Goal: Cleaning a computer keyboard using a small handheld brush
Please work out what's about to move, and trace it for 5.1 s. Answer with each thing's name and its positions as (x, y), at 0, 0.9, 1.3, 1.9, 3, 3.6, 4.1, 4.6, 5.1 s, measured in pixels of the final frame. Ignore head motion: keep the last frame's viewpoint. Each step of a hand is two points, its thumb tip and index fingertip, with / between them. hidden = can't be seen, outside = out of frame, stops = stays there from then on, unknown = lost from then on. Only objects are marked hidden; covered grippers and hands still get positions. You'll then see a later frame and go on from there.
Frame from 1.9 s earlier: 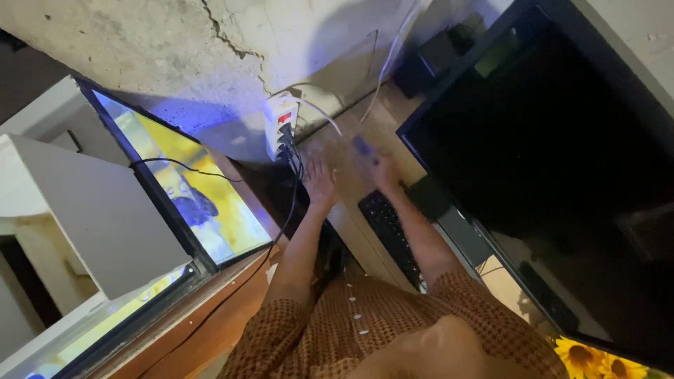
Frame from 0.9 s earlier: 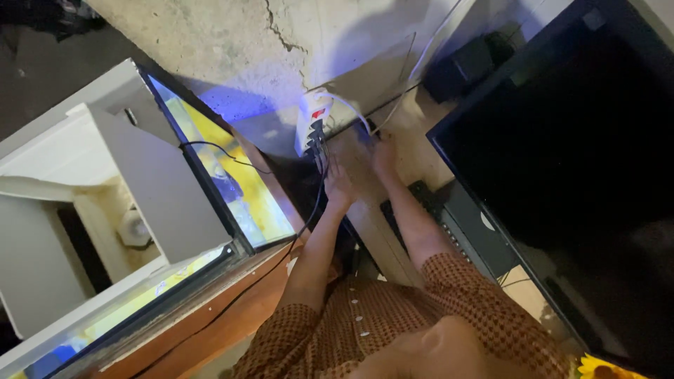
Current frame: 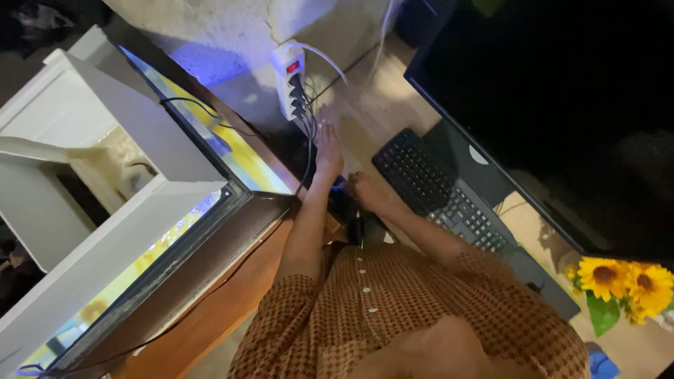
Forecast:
small blue hand brush: (339, 185) (345, 201) (377, 124) (383, 190) (375, 250) (400, 250) (411, 272) (432, 234) (478, 233)
left hand: (339, 155)/(333, 124) (348, 161)/(354, 133) (355, 153)/(348, 128) (373, 154)/(369, 129) (402, 222)/(419, 200) (391, 243)/(412, 228) (410, 237)/(431, 224) (429, 227)/(450, 212) (425, 223)/(447, 203)
right hand: (349, 175)/(351, 171) (358, 207)/(365, 204) (387, 138)/(389, 143) (388, 198)/(388, 203) (390, 258)/(394, 252) (411, 262)/(412, 253) (421, 278)/(420, 271) (439, 249)/(439, 248) (462, 240)/(464, 244)

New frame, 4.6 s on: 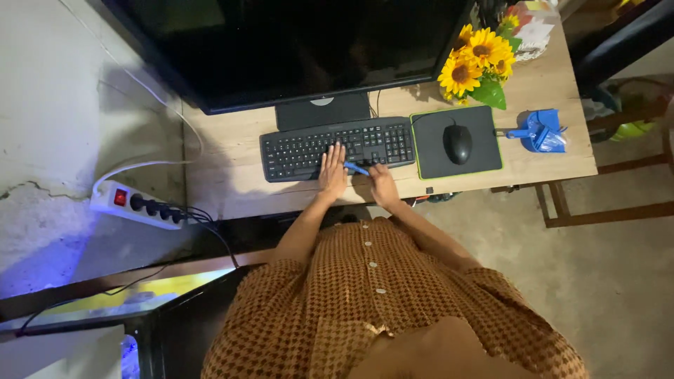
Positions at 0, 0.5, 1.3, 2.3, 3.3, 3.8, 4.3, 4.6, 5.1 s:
small blue hand brush: (357, 169) (381, 133) (409, 131) (418, 128) (407, 137) (416, 129) (414, 135) (419, 138) (415, 153)
right hand: (372, 172)/(371, 172) (379, 150)/(382, 150) (401, 143)/(404, 146) (412, 140)/(414, 144) (399, 150)/(402, 154) (407, 144)/(410, 146) (407, 148)/(410, 150) (412, 149)/(416, 153) (411, 165)/(414, 170)

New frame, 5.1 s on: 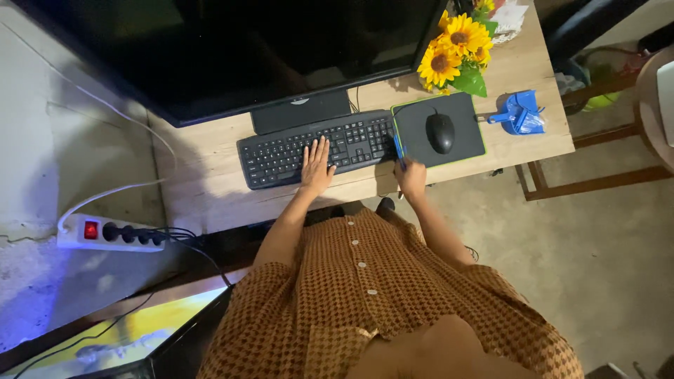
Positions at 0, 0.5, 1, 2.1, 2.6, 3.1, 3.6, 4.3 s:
small blue hand brush: (399, 148) (395, 128) (386, 121) (399, 140) (389, 163) (387, 148) (376, 134) (376, 149)
right hand: (397, 161)/(400, 166) (394, 142)/(398, 148) (386, 136)/(391, 141) (394, 153)/(398, 157) (388, 171)/(395, 175) (387, 161)/(393, 165) (374, 148)/(379, 149) (373, 163)/(382, 168)

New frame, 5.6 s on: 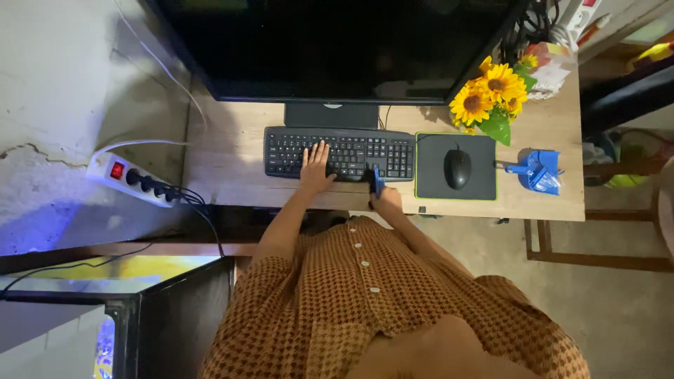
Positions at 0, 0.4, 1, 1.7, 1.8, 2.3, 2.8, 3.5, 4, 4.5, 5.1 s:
small blue hand brush: (376, 180) (378, 144) (372, 166) (377, 171) (378, 175) (373, 168) (367, 145) (361, 165) (354, 144) stops
black computer keyboard: (339, 154) (339, 154) (339, 154) (339, 154) (342, 150) (353, 150) (351, 157) stops
left hand: (336, 176)/(329, 144) (337, 175)/(328, 142) (331, 176)/(319, 140) (313, 173)/(278, 135) (314, 172)/(280, 134) (320, 173)/(295, 135) (340, 182)/(337, 146) (334, 184)/(333, 151) (334, 179)/(331, 151) (336, 179)/(332, 153) (325, 175)/(324, 149)
right hand: (373, 189)/(383, 195) (372, 157)/(380, 164) (365, 179)/(376, 182) (369, 182)/(379, 184) (371, 185)/(381, 189) (369, 180)/(377, 187) (364, 158)/(370, 163) (364, 176)/(369, 176) (350, 157)/(359, 163) (350, 151)/(358, 154) (359, 153)/(361, 149)

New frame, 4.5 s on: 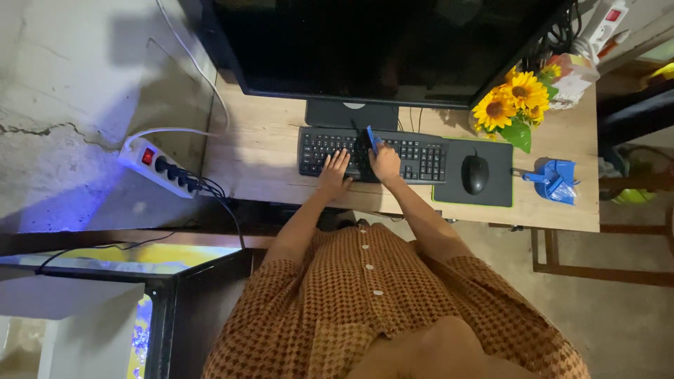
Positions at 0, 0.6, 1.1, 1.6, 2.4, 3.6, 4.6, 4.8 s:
small blue hand brush: (372, 140) (370, 142) (360, 146) (354, 152) (343, 143) (342, 177) (324, 140) (321, 168)
left hand: (353, 178)/(350, 152) (342, 173)/(343, 148) (339, 172)/(340, 146) (328, 166)/(326, 142) (321, 167)/(319, 141) (329, 165)/(323, 143) (317, 167)/(309, 140) (310, 161)/(302, 136)
right hand: (369, 151)/(377, 155) (378, 153)/(380, 150) (369, 157)/(370, 153) (359, 163)/(366, 164) (342, 161)/(351, 162) (343, 185)/(351, 192) (320, 154)/(330, 155) (319, 178)/(326, 176)

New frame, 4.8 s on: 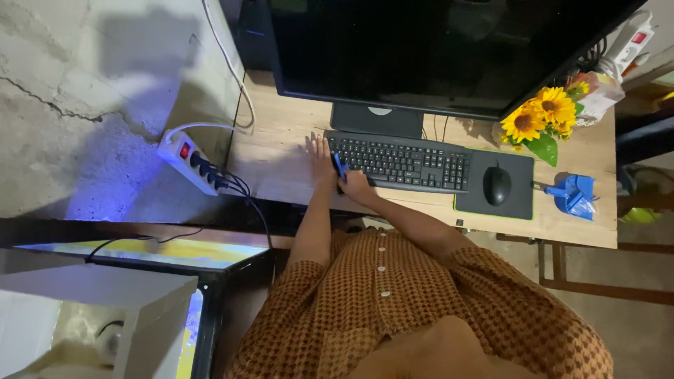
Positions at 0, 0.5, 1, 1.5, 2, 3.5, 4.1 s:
small blue hand brush: (339, 166) (360, 182) (363, 183) (340, 143) (337, 128) (385, 146) (398, 143)
left hand: (331, 158)/(325, 133) (349, 159)/(338, 139) (348, 161)/(341, 138) (319, 148)/(308, 128) (320, 147)/(307, 130) (348, 162)/(344, 139) (351, 165)/(349, 142)
right hand: (337, 175)/(343, 174) (359, 190)/(371, 190) (361, 193)/(365, 180) (337, 157)/(345, 159) (336, 144)/(342, 147) (379, 164)/(387, 166) (392, 160)/(398, 163)

